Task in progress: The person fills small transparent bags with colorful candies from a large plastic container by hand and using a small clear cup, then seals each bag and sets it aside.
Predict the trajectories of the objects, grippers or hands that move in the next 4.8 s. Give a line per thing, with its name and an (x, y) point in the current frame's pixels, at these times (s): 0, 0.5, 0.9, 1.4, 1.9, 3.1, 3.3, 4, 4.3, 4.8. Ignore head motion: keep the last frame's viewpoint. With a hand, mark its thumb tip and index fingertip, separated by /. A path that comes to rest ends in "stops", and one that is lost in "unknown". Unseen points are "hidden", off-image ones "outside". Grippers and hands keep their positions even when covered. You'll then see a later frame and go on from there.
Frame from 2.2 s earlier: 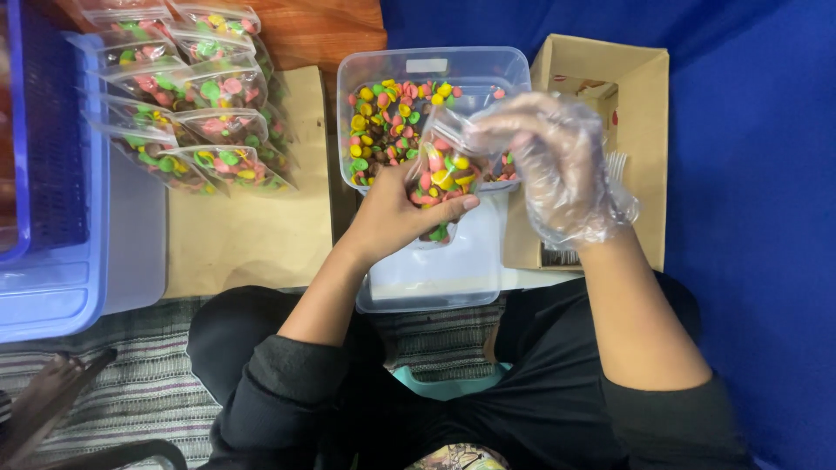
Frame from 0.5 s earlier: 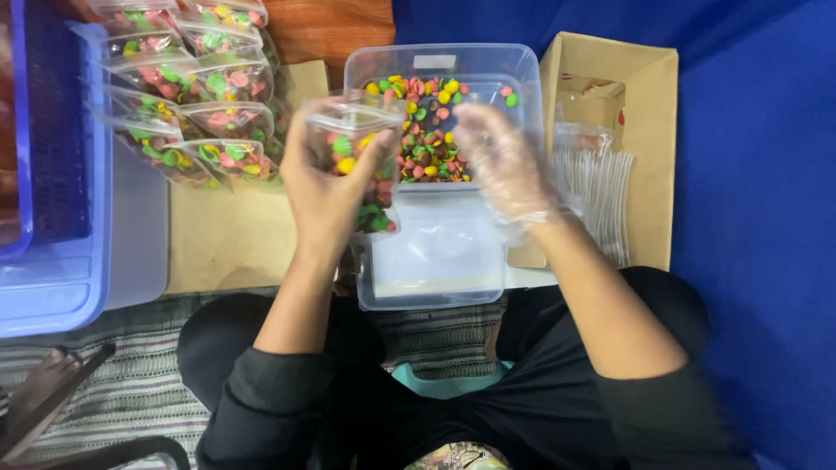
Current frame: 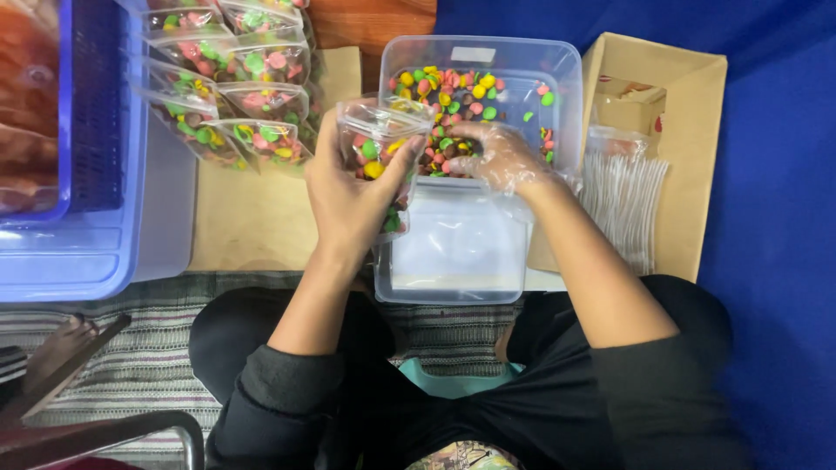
clear zip bag filled with candies: (381, 157) (404, 151) (430, 145) (466, 147) (464, 144) (473, 166) (471, 167) (471, 168) (471, 169) (487, 190)
left hand: (423, 142)/(372, 102) (442, 140)/(394, 100) (469, 143)/(427, 110) (505, 160)/(457, 113) (497, 152)/(454, 114) (511, 167)/(480, 123) (506, 169)/(481, 127) (503, 170)/(485, 130) (502, 167)/(482, 128) (486, 146)/(491, 137)
right hand: (452, 167)/(453, 134) (431, 157)/(420, 120) (470, 115)/(463, 96) (498, 120)/(489, 90) (522, 95)/(522, 63) (530, 138)/(497, 136) (514, 157)/(485, 148) (495, 162)/(487, 146) (504, 153)/(493, 144) (506, 130)/(504, 124)

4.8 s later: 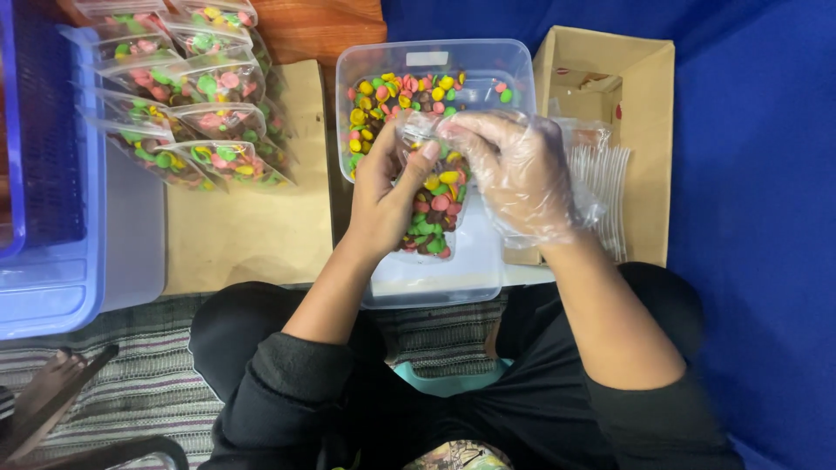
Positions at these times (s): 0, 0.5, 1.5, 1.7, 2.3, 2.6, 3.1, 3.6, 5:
clear zip bag filled with candies: (435, 189) (424, 198) (451, 210) (451, 218) (449, 214) (447, 209) (441, 205) (449, 201) (443, 204)
left hand: (429, 147)/(435, 138) (406, 135)/(416, 152) (425, 156)/(422, 178) (417, 158)/(414, 181) (421, 160)/(419, 173) (430, 162)/(426, 167) (419, 153)/(424, 163) (425, 157)/(422, 157) (414, 159)/(421, 170)
right hand: (444, 130)/(443, 124) (432, 137)/(449, 97) (465, 135)/(461, 140) (461, 138)/(456, 143) (454, 141)/(450, 145) (456, 141)/(451, 146) (441, 149)/(441, 132) (445, 153)/(449, 145) (445, 159)/(445, 150)

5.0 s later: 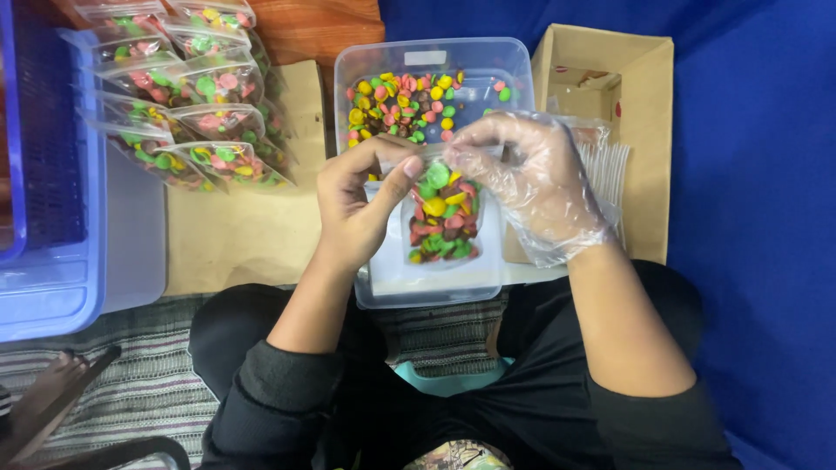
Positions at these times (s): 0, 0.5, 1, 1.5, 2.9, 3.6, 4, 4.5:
clear zip bag filled with candies: (441, 204) (429, 203) (422, 212) (427, 201) (426, 208) (466, 210) (442, 203) (422, 184)
left hand: (412, 159)/(420, 170) (415, 154)/(415, 164) (421, 156)/(422, 170) (413, 150)/(418, 161) (417, 170)/(429, 162) (482, 213)/(466, 176) (458, 225)/(441, 176) (449, 222)/(387, 162)
right hand: (443, 159)/(444, 149) (443, 155)/(447, 152) (431, 167)/(434, 161) (446, 161)/(447, 154) (438, 154)/(448, 152) (487, 147)/(488, 144) (450, 170)/(444, 161) (434, 153)/(418, 142)

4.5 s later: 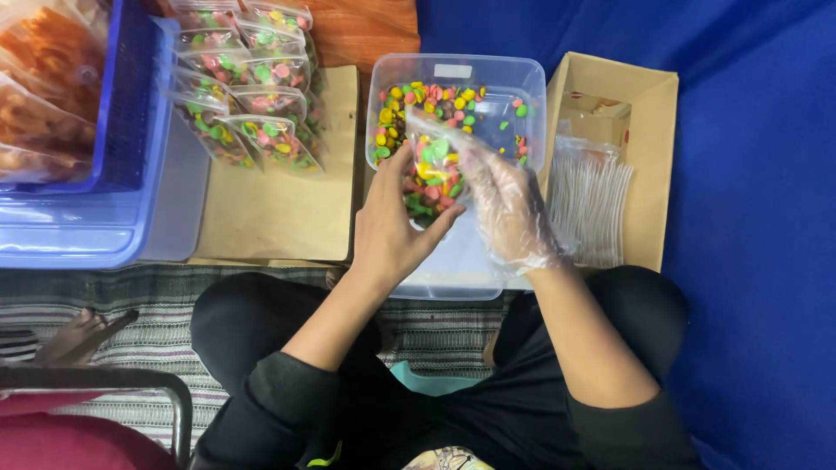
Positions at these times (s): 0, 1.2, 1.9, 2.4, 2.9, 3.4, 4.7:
clear zip bag filled with candies: (436, 167) (203, 174) (200, 159) (208, 159) stops
left hand: (457, 211)/(408, 150) (242, 179)/(183, 168) (245, 171)/(175, 170) (230, 212)/(232, 215) (360, 185)/(363, 179) (483, 227)/(481, 216) (423, 152)/(422, 173)
right hand: (449, 137)/(436, 131) (441, 186)/(440, 138) (441, 188)/(438, 144) (475, 183)/(477, 146) (652, 206)/(642, 181) (622, 221)/(619, 218) (519, 153)/(574, 108)

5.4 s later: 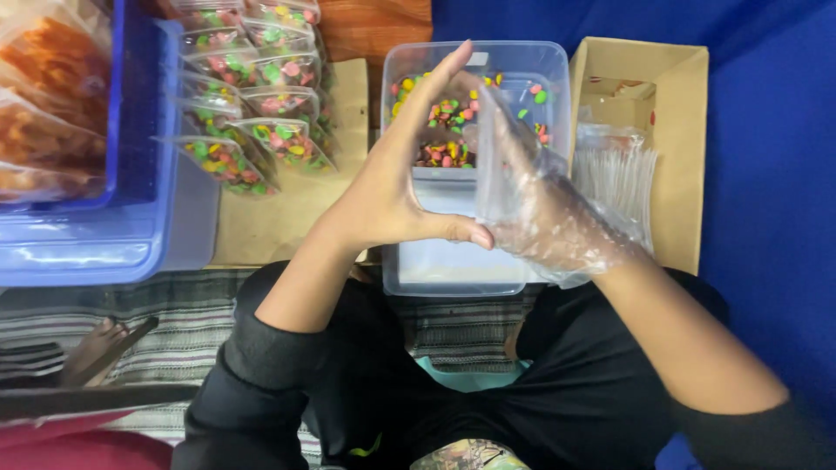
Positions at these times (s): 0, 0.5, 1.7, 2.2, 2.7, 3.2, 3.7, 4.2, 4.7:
clear zip bag: (494, 159) (490, 172) (469, 151) (429, 180) (436, 194) (438, 183) (436, 169) (444, 156) (402, 140)
left hand: (493, 242)/(462, 50) (502, 235)/(486, 108) (490, 173)/(472, 106) (500, 193)/(495, 126) (488, 210)/(506, 156) (502, 215)/(501, 139) (493, 197)/(485, 133) (480, 187)/(459, 120) (437, 166)/(397, 112)
right hand: (445, 237)/(482, 82) (471, 236)/(484, 120) (461, 231)/(482, 125) (469, 199)/(468, 174) (471, 198)/(457, 187) (490, 179)/(477, 162) (487, 177)/(468, 160) (521, 136)/(500, 127) (481, 126)/(491, 92)

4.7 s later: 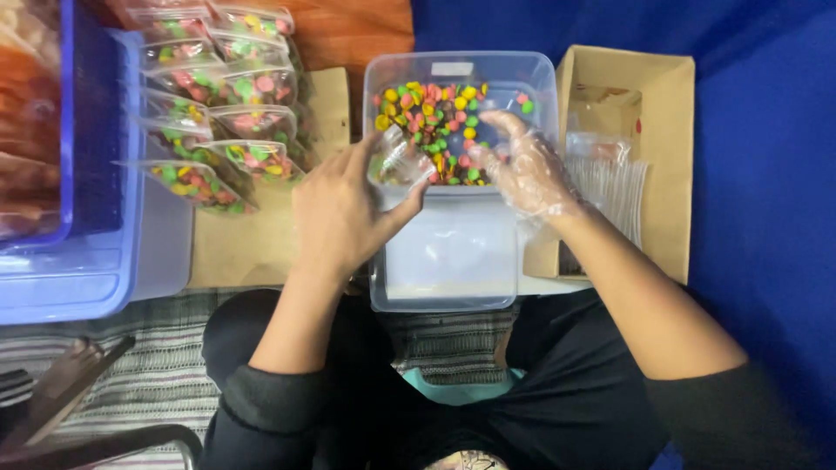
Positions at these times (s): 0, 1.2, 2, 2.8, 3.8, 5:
clear zip bag: (389, 167) (367, 206) (434, 161) (451, 146) (451, 144) (369, 146)
handful of colorful candies: hidden (426, 133) (520, 109) (487, 108) (458, 147) (366, 165)
left hand: (426, 193)/(383, 137) (435, 203)/(394, 159) (483, 167)/(442, 119) (492, 142)/(456, 94) (494, 148)/(453, 101) (399, 141)/(349, 100)
right hand: (470, 146)/(479, 111) (417, 162)/(413, 137) (534, 76)/(525, 80) (496, 97)/(492, 66) (495, 72)/(493, 46) (413, 169)/(403, 156)

